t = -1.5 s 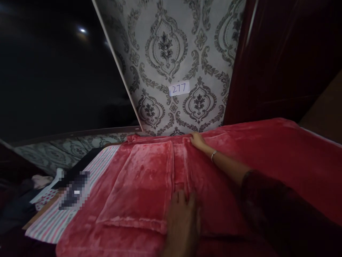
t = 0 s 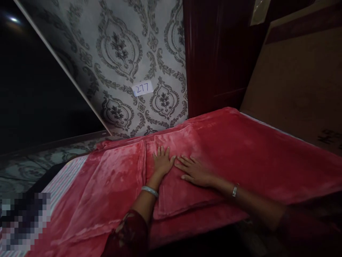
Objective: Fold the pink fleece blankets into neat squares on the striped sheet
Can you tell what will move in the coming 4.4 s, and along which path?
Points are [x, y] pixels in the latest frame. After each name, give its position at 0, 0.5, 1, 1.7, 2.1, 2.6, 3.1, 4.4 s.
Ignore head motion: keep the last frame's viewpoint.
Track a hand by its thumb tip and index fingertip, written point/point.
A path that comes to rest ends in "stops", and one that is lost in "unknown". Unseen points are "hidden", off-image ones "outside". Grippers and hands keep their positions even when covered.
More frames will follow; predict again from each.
left hand: [173, 156]/[167, 148] [177, 151]/[170, 143] [175, 146]/[168, 143] [170, 140]/[163, 137] [178, 146]/[171, 140] [178, 166]/[170, 153] [186, 195]/[177, 174] [137, 151]/[133, 145]
right hand: [179, 178]/[173, 165] [186, 151]/[188, 142] [188, 141]/[187, 138] [182, 138]/[184, 133] [185, 144]/[184, 137] [188, 161]/[185, 151] [192, 184]/[187, 169] [159, 140]/[162, 134]

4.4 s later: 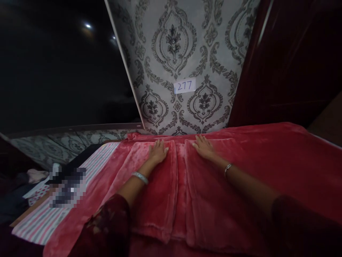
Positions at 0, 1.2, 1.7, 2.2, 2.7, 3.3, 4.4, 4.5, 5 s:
left hand: [168, 148]/[164, 141] [179, 179]/[174, 165] [187, 220]/[184, 198] [188, 241]/[200, 226] [190, 221]/[200, 210] [218, 226]/[210, 203] [201, 149]/[193, 142] [202, 149]/[194, 142] [176, 149]/[172, 143]
right hand: [193, 143]/[196, 136] [187, 181]/[186, 165] [195, 228]/[192, 199] [203, 213]/[200, 221] [218, 199]/[205, 194] [226, 195]/[215, 177] [211, 149]/[211, 142] stops

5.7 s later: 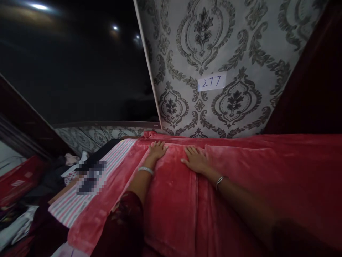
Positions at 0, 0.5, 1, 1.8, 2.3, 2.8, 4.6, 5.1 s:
folded pink fleece blanket: [200, 196] [200, 196] [200, 196] [204, 207] [200, 201] [209, 219] [258, 213] [263, 213]
left hand: [167, 146]/[164, 141] [165, 147]/[162, 143] [161, 165]/[159, 156] [134, 187]/[134, 183] [129, 191]/[127, 183] [130, 188]/[135, 175] [213, 157]/[207, 152] [225, 170]/[213, 156]
right hand: [182, 158]/[184, 148] [182, 161]/[186, 151] [178, 194]/[183, 171] [181, 249]/[178, 207] [195, 228]/[188, 195] [201, 206]/[199, 183] [291, 174]/[286, 166] [337, 230]/[330, 196]

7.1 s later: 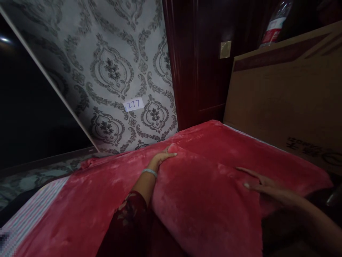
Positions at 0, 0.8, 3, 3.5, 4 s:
folded pink fleece blanket: [206, 200] [149, 181] [152, 185] stops
left hand: [179, 155]/[177, 146] [88, 217]/[82, 206] [115, 167]/[113, 166] [101, 193]/[108, 190] [106, 214]/[100, 202]
right hand: [243, 182]/[235, 171] [209, 183]/[201, 174] [172, 148]/[170, 152] [176, 151]/[171, 158] [184, 178]/[183, 165]

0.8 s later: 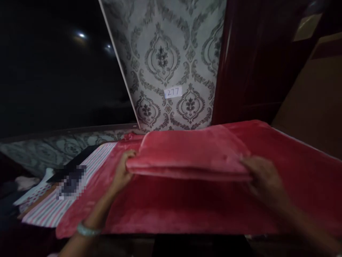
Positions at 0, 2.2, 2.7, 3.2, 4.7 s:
folded pink fleece blanket: [188, 153] [179, 162] stops
left hand: [141, 164]/[136, 156] [152, 140]/[150, 139] [143, 155]/[146, 156] [147, 169]/[141, 161] [138, 188]/[136, 186]
right hand: [247, 170]/[244, 157] [203, 136]/[200, 139] [208, 139]/[201, 143] [215, 163]/[214, 152] [223, 173]/[225, 169]

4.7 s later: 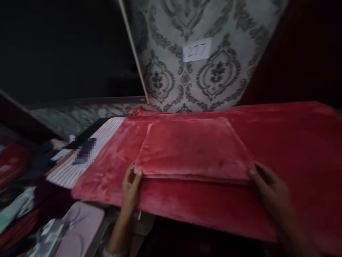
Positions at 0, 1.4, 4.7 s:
left hand: [142, 171]/[140, 166] [145, 140]/[147, 143] unknown
right hand: [249, 169]/[249, 163] [231, 127]/[229, 129] [230, 112]/[222, 120]

